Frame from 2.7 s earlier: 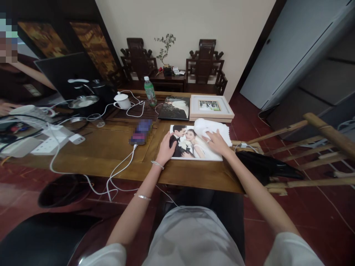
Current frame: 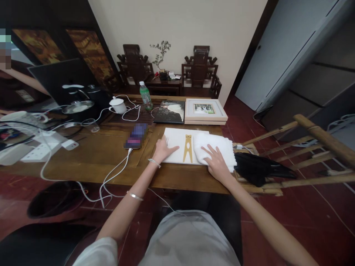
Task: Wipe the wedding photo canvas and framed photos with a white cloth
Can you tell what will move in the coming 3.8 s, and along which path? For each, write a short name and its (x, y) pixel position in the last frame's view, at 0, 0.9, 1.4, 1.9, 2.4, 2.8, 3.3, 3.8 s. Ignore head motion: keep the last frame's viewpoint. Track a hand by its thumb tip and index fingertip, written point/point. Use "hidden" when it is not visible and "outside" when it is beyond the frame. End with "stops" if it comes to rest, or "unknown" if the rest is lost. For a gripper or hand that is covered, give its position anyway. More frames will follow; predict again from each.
white cloth: (215, 151) (213, 151) (209, 139) (213, 159) (208, 136) (212, 160) (209, 135) (211, 151)
right hand: (212, 163)/(202, 162) (212, 164)/(202, 164) (207, 151)/(198, 147) (210, 173)/(201, 171) (198, 144)/(195, 140) (205, 175)/(199, 174) (203, 147)/(196, 143) (208, 166)/(198, 164)

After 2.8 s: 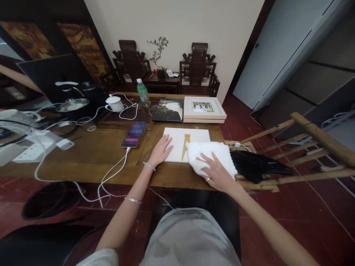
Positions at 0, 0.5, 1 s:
white cloth: (211, 158) (208, 133) (210, 150)
right hand: (204, 173)/(198, 172) (202, 145)/(194, 141) (207, 165)/(197, 162)

